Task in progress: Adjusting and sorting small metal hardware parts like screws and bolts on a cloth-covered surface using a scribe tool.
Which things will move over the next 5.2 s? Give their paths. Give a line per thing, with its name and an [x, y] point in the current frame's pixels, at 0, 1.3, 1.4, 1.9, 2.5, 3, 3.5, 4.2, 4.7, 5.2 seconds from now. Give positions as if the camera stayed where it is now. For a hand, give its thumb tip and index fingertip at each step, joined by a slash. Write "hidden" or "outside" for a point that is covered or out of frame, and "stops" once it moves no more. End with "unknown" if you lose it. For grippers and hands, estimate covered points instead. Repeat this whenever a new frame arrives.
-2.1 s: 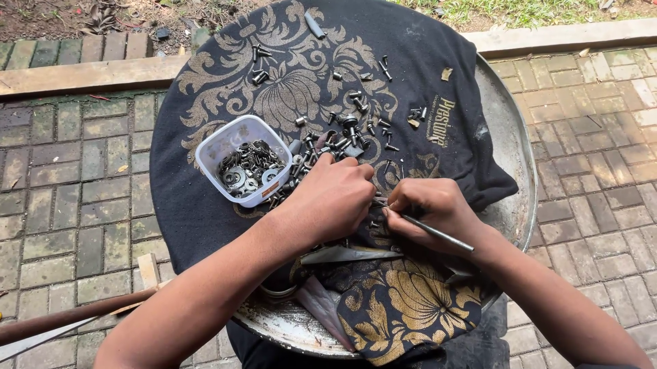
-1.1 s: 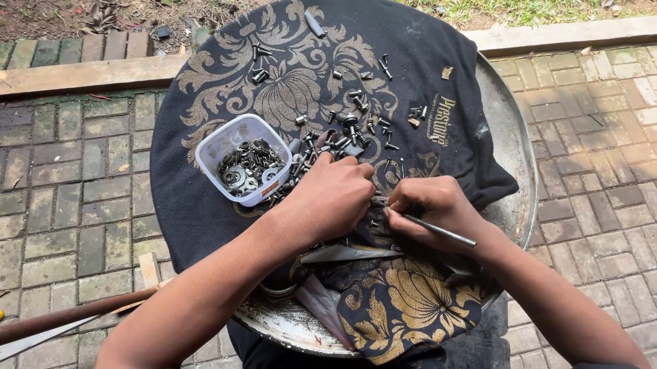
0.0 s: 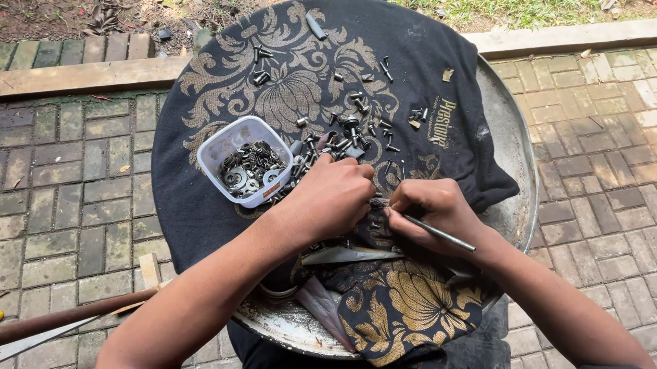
thin metal scribe tool: [426, 227] [427, 226] [433, 225] [427, 226] [424, 228] [439, 218] [428, 221] [427, 223] [439, 210] [440, 203]
right hand: [385, 210]/[401, 217] [389, 213]/[409, 218] [389, 209]/[408, 215] [388, 212]/[408, 218] [387, 213]/[406, 220] [391, 211]/[409, 214] [386, 208]/[408, 219] [385, 212]/[409, 222] [396, 205]/[419, 215] [396, 199]/[417, 210]

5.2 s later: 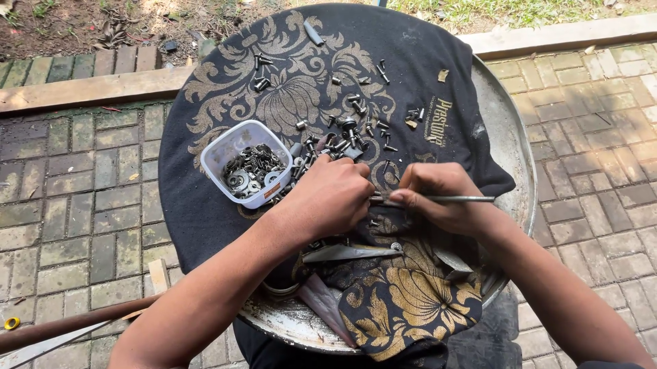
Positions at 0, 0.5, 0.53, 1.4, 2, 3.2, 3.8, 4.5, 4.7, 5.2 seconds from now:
thin metal scribe tool: [436, 199] [435, 201] [434, 201] [417, 216] [417, 242] stops
small metal washer: hidden hidden hidden hidden [440, 177] hidden [465, 174] [471, 170] hidden hidden
left hand: [362, 202]/[355, 200] [362, 203]/[355, 201] [362, 203]/[355, 201] [359, 194]/[351, 190] [434, 188]/[420, 181] [452, 181]/[469, 168] [455, 180]/[467, 178] [458, 186]/[487, 189] [455, 197]/[496, 168] [462, 187]/[465, 181]
right hand: [394, 196]/[415, 206] [394, 200]/[419, 210] [395, 201]/[419, 211] [394, 194]/[389, 184] [465, 188]/[477, 182] [469, 173]/[467, 174] [475, 183]/[464, 175] [479, 181]/[478, 173] [482, 183]/[478, 173] [471, 189]/[470, 184]

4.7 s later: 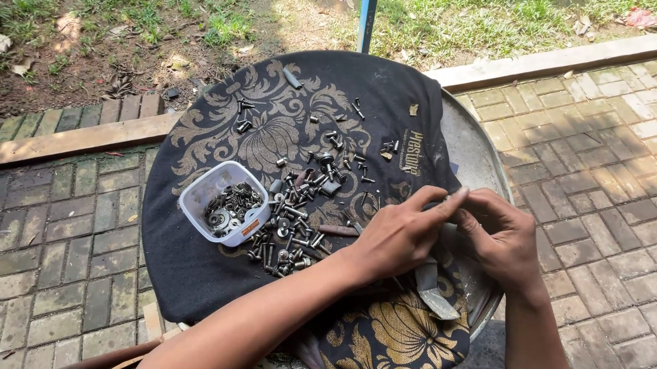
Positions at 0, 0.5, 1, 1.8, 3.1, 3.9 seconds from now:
left hand: [433, 226]/[467, 196] [437, 215]/[440, 210] [432, 213]/[449, 205] [430, 217]/[435, 213] [422, 221]/[431, 210] [424, 224]/[425, 219]
right hand: [457, 210]/[453, 200] [448, 216]/[447, 212] [450, 210]/[447, 212] [450, 207]/[443, 217] [437, 216]/[434, 220] [436, 222]/[430, 221]

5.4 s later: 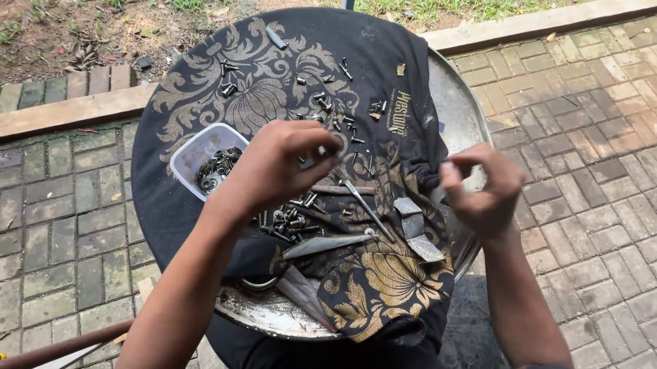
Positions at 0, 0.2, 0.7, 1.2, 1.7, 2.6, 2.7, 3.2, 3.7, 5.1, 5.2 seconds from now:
thin metal scribe tool: [364, 205] [364, 205] [374, 173] [393, 161] [397, 179] [390, 184] [390, 187] [385, 191] [381, 184] [381, 203] [380, 200]
small metal washer: [337, 145] [325, 148] hidden hidden hidden [347, 186] [347, 186] [345, 187] [344, 188] hidden hidden
left hand: [338, 161]/[341, 158] [316, 171]/[318, 165] [329, 186]/[330, 181] [337, 189]/[336, 181] [342, 193]/[338, 184] [340, 196]/[338, 189] [338, 195]/[338, 191] [337, 196]/[337, 190] [340, 194]/[337, 181] [337, 193]/[351, 165] [337, 193]/[352, 165]
right hand: [438, 167]/[443, 165] [373, 202]/[382, 194] [387, 165]/[366, 163] [369, 153]/[371, 175] [368, 185]/[369, 181] [365, 192]/[365, 190] [365, 195]/[365, 192] [358, 193]/[366, 192] [354, 189]/[365, 190] [349, 200]/[367, 200] [349, 201]/[366, 202]

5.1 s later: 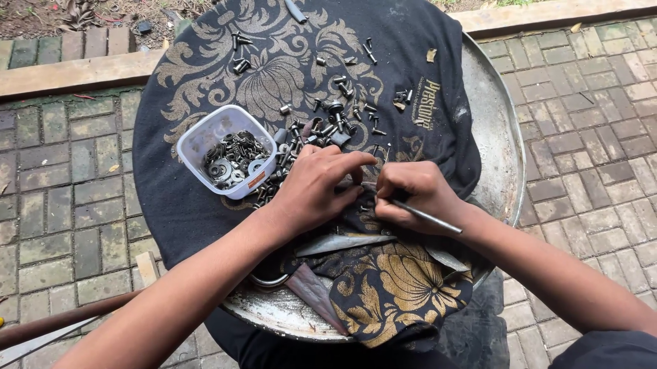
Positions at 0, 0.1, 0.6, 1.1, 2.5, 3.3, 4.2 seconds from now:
thin metal scribe tool: [418, 212] [418, 208] [420, 202] [417, 212] [427, 181] [417, 197] [420, 215]
right hand: [370, 198]/[389, 200] [370, 200]/[389, 201] [373, 189]/[390, 192] [368, 200]/[389, 201] [377, 194]/[390, 191] [377, 186]/[395, 194] [375, 196]/[399, 206]

